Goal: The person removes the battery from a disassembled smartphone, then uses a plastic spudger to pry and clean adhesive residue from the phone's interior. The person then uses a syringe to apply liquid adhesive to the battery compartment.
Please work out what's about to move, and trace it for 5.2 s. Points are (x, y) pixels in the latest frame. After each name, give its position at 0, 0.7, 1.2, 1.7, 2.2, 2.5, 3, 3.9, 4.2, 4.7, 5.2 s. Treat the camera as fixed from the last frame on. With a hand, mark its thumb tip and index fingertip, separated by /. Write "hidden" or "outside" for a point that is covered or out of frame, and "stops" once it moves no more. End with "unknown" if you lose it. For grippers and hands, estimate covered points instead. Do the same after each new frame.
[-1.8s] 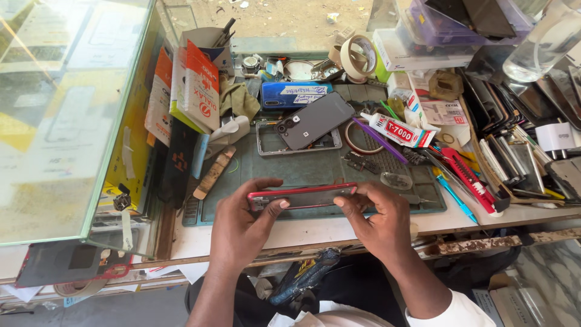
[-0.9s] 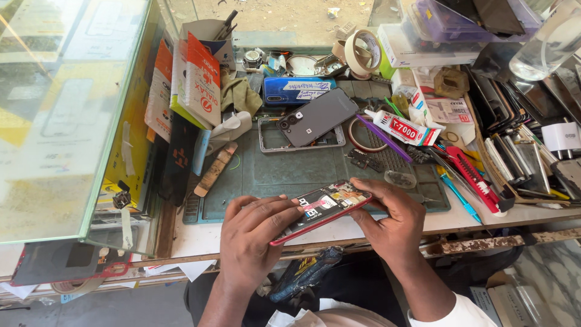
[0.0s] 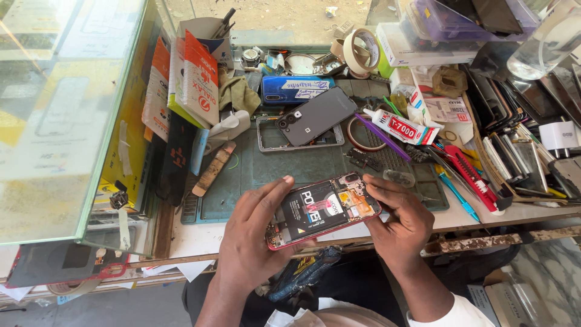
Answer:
red disassembled smartphone: (321, 211) (305, 193) (301, 187) (308, 211) (327, 230) (330, 212) (292, 212) (282, 224) (282, 229) (281, 229) (288, 234)
left hand: (312, 248)/(287, 178) (298, 223)/(268, 161) (295, 217)/(273, 167) (302, 240)/(290, 198) (300, 234)/(322, 242) (293, 216)/(322, 214) (262, 222)/(277, 217) (265, 235)/(270, 220) (266, 241)/(272, 228) (267, 239)/(270, 224) (258, 249)/(262, 222)
right hand: (360, 206)/(372, 187) (337, 195)/(344, 165) (332, 197)/(336, 164) (336, 216)/(341, 186) (350, 218)/(351, 205) (353, 200)/(356, 192) (329, 204)/(334, 193) (314, 215)/(317, 201) (308, 224)/(313, 199) (304, 220)/(310, 204) (319, 223)/(325, 213)

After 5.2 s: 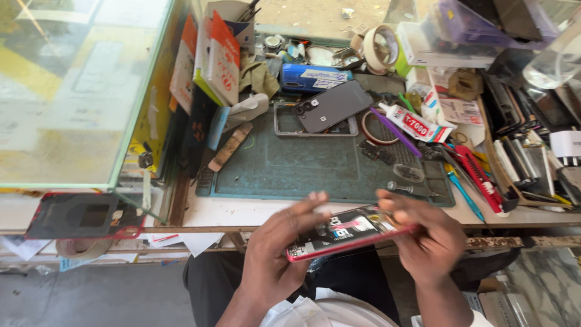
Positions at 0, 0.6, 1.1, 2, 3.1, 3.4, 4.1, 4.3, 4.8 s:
red disassembled smartphone: (350, 233) (331, 221) (321, 200) (313, 236) (308, 218) (315, 222) stops
left hand: (309, 248)/(321, 214) (298, 225)/(292, 183) (294, 217)/(278, 179) (270, 213)/(329, 211) (296, 224)/(319, 205) (299, 223)/(324, 210) (294, 216)/(326, 208) (295, 215)/(327, 208) (299, 217)/(327, 207)
right hand: (388, 223)/(398, 210) (372, 227)/(380, 227) (378, 209)/(382, 171) (349, 208)/(349, 191) (334, 225)/(344, 207) (333, 214)/(340, 203) stops

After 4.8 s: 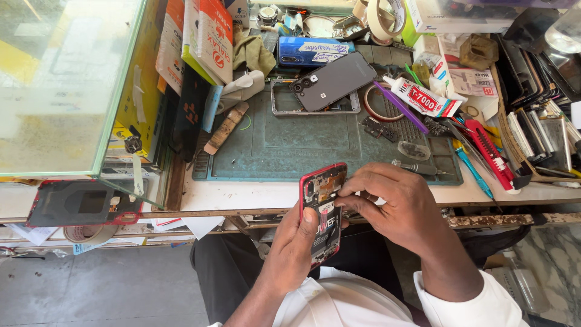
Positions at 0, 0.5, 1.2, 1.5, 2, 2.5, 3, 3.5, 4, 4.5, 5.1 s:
red disassembled smartphone: (323, 214) (313, 210) (279, 207) (281, 210) (280, 211) (269, 209) (267, 212) (279, 209) (301, 160) (318, 142) (316, 152)
small black phone speaker cover: hidden hidden hidden hidden hidden hidden (432, 156) (374, 135) stops
left hand: (308, 210)/(336, 195) (330, 210)/(336, 196) (307, 210)/(288, 171) (311, 214)/(291, 176) (309, 213)/(288, 177) (299, 213)/(272, 176) (293, 215)/(267, 178) (278, 206)/(280, 172) (316, 163)/(313, 145) (302, 166)/(301, 125) (307, 171)/(298, 129)
right hand: (342, 202)/(348, 189) (347, 200)/(355, 185) (327, 238)/(333, 231) (328, 237)/(333, 229) (325, 234)/(330, 226) (322, 236)/(325, 224) (407, 158)/(411, 155) (418, 148)/(418, 140) (341, 200)/(340, 177) (358, 177)/(354, 157) (355, 188)/(351, 165)

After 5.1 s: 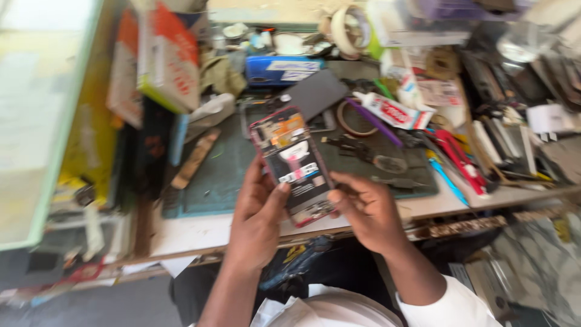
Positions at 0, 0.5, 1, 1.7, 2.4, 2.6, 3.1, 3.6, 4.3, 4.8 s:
red disassembled smartphone: (294, 166) (286, 167) (285, 169) (282, 169) (280, 170) (280, 170) (281, 168) (282, 167) (316, 194) (314, 213)
tape-wrapped flat pry tool: (195, 159) (195, 159) (195, 159) (195, 159) (195, 159) (195, 159) (195, 159) (195, 159) (191, 172) (189, 179)
T-7000 glue tube: (393, 112) (393, 112) (393, 112) (393, 112) (393, 112) (393, 112) (389, 114) (393, 72) (375, 80) (375, 80)
red utility knife: (461, 163) (461, 163) (461, 163) (461, 163) (468, 132) (474, 165) (457, 165) stops
left hand: (287, 184)/(275, 147) (282, 189)/(265, 150) (281, 192)/(263, 154) (278, 190)/(259, 154) (276, 193)/(258, 156) (277, 192)/(258, 155) (278, 191)/(259, 153) (279, 188)/(261, 151) (305, 198)/(305, 154) (298, 190)/(303, 175)
right hand: (332, 195)/(326, 174) (470, 151)/(473, 133) (460, 160)/(465, 146) (468, 158)/(469, 145) (456, 151)/(450, 147) (459, 147)/(458, 144) (415, 131)/(416, 122) (419, 77)/(424, 69) (379, 115)/(377, 99) (206, 160)/(213, 160)

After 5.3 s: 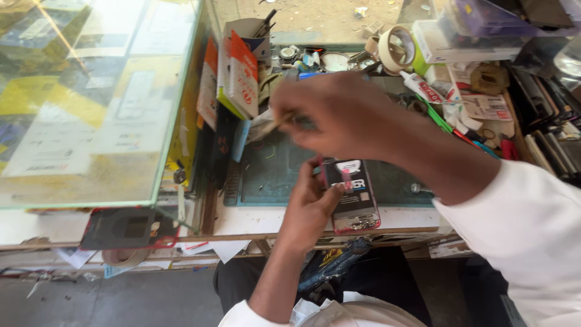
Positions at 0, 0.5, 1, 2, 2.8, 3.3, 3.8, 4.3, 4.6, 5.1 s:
red disassembled smartphone: (350, 189) (336, 180) (335, 179) (334, 179) (337, 179) (341, 184) (344, 188) (341, 184) stops
tape-wrapped flat pry tool: (277, 124) (451, 160) (422, 180) (409, 178) (416, 183) (408, 174) (402, 164) (411, 191) (418, 193) (418, 197)
left hand: (340, 185)/(330, 157) (336, 181)/(319, 152) (336, 181)/(315, 152) (338, 182)/(320, 152) (336, 180)/(321, 153) (341, 190)/(327, 156) stops
right hand: (292, 130)/(288, 116) (418, 166)/(418, 152) (397, 190)/(402, 172) (383, 192)/(383, 180) (385, 191)/(389, 184) (376, 181)/(381, 176) (386, 176)/(382, 170) (383, 189)/(385, 180) (389, 195)/(389, 186) (389, 200)/(387, 192)

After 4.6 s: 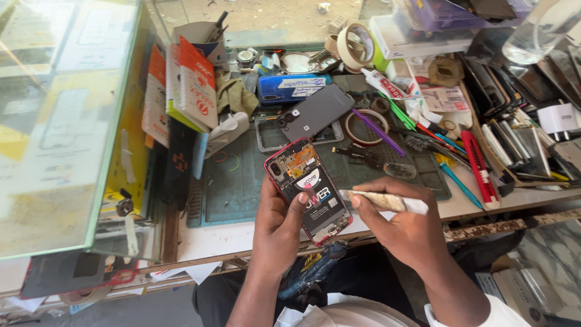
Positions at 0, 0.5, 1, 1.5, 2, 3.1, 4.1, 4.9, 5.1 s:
red disassembled smartphone: (308, 192) (308, 192) (307, 194) (307, 192) (299, 188) (322, 235) (324, 228) (327, 242) (326, 243)
tape-wrapped flat pry tool: (383, 201) (384, 204) (383, 191) (377, 184) (450, 188) (404, 188) (377, 214) (390, 200) (388, 201)
left hand: (305, 195)/(294, 169) (306, 194)/(295, 168) (302, 193)/(294, 165) (298, 189)/(292, 163) (291, 191)/(278, 168) (325, 226)/(319, 202) (330, 224)/(323, 201) (332, 234)/(331, 215) (326, 231)/(329, 213)
right hand: (357, 202)/(356, 193) (358, 207)/(355, 198) (357, 202)/(354, 196) (357, 195)/(350, 191) (420, 181)/(416, 164) (386, 186)/(384, 157) (352, 211)/(350, 189) (363, 207)/(355, 200) (367, 204)/(358, 199)

